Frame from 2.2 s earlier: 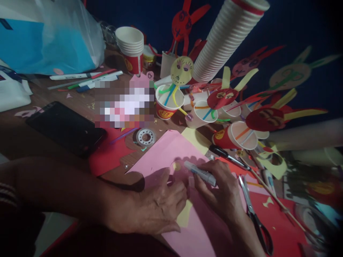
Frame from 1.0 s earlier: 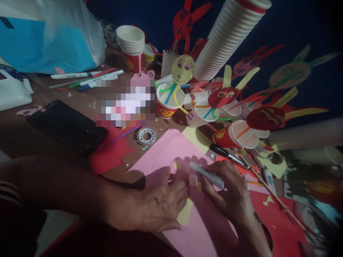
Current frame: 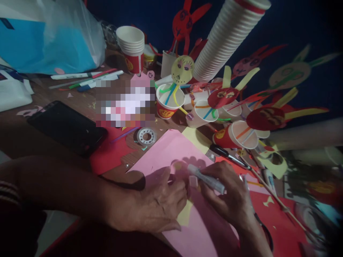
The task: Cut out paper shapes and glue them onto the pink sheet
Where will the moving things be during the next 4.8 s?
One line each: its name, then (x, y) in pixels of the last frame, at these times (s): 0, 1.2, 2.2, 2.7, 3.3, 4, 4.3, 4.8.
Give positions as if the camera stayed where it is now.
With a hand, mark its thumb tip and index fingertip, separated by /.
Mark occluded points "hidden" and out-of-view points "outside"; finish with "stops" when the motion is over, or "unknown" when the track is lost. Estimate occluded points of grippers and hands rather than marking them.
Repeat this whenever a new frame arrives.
white glue stick: (207, 179) (200, 173) (199, 173) (211, 172) (212, 173) (215, 174) (205, 171) (214, 173)
right hand: (202, 179)/(201, 175) (197, 175)/(195, 171) (196, 175)/(194, 170) (208, 171)/(209, 168) (206, 174)/(207, 170) (209, 175)/(209, 171) (201, 173)/(200, 168) (212, 174)/(212, 169)

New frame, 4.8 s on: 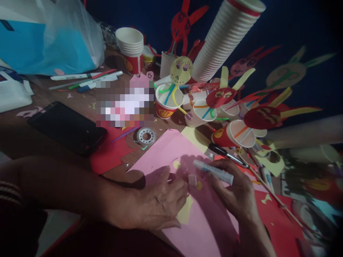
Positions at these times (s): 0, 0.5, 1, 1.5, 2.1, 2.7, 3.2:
white glue stick: (213, 171) (203, 171) (197, 176) (225, 163) (229, 176) (219, 170) (231, 176)
left hand: (184, 223)/(189, 191) (184, 222)/(188, 189) (184, 222)/(185, 191) (184, 224)/(188, 191) (184, 225)/(189, 188) (176, 224)/(187, 194) (175, 229)/(184, 198)
right hand: (211, 172)/(211, 168) (200, 173)/(199, 168) (196, 178)/(192, 173) (223, 164)/(222, 159) (231, 184)/(228, 173) (217, 179)/(219, 171) (231, 180)/(233, 176)

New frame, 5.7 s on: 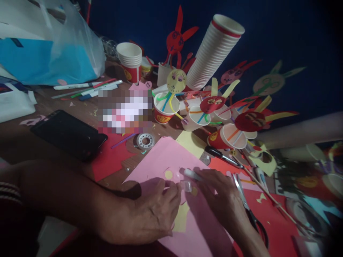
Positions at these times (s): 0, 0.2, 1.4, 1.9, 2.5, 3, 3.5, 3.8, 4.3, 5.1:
white glue stick: (194, 176) (192, 175) (185, 160) (207, 148) (202, 144) stops
clear plastic glue cap: (188, 186) (188, 186) (188, 186) (188, 186) (188, 186) (202, 179) (207, 161) stops
right hand: (200, 180)/(194, 171) (196, 179)/(192, 170) (190, 167)/(185, 159) (206, 152)/(209, 147) (216, 163)/(218, 155) (203, 181)/(202, 174) (200, 194)/(199, 193) (199, 191)/(200, 198) (198, 189)/(198, 195) (201, 191)/(201, 198)

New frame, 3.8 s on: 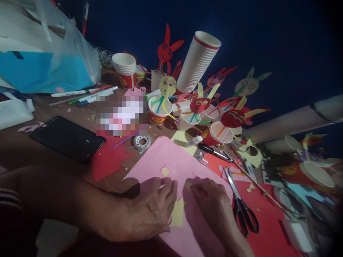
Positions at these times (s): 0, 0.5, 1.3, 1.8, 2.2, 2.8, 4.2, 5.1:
small yellow paper circle: (189, 185) (189, 184) (190, 186) (189, 184) (176, 172) (173, 171) (172, 173) hidden
right hand: (194, 185)/(195, 191) (193, 183)/(194, 189) (196, 185)/(197, 191) (193, 186)/(193, 188) (179, 174)/(179, 175) (176, 171)/(176, 169) (180, 171)/(179, 169) (183, 181)/(171, 174)

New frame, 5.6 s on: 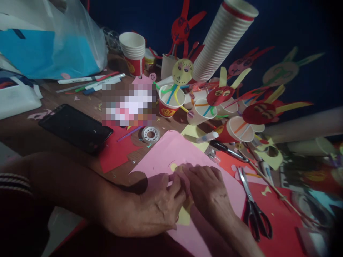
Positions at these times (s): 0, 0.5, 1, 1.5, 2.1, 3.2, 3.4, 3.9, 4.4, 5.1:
right hand: (192, 179)/(183, 169) (195, 180)/(183, 171) (205, 178)/(193, 170) (190, 182)/(181, 171) (189, 180)/(182, 170) (196, 182)/(186, 172) (191, 183)/(184, 174) (188, 183)/(182, 174) (190, 179)/(181, 170) (184, 179)/(180, 170)

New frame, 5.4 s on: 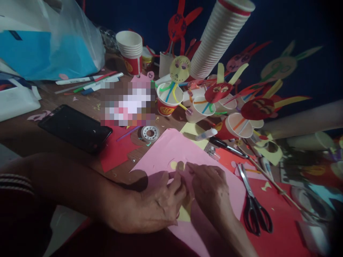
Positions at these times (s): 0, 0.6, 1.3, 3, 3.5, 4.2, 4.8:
left hand: (179, 216)/(184, 191) (180, 217)/(182, 193) (182, 217)/(183, 191) outside outside (194, 176)/(198, 178) (175, 159)/(172, 158)
right hand: (196, 174)/(186, 166) (194, 174)/(186, 167) (208, 175)/(201, 167) unknown

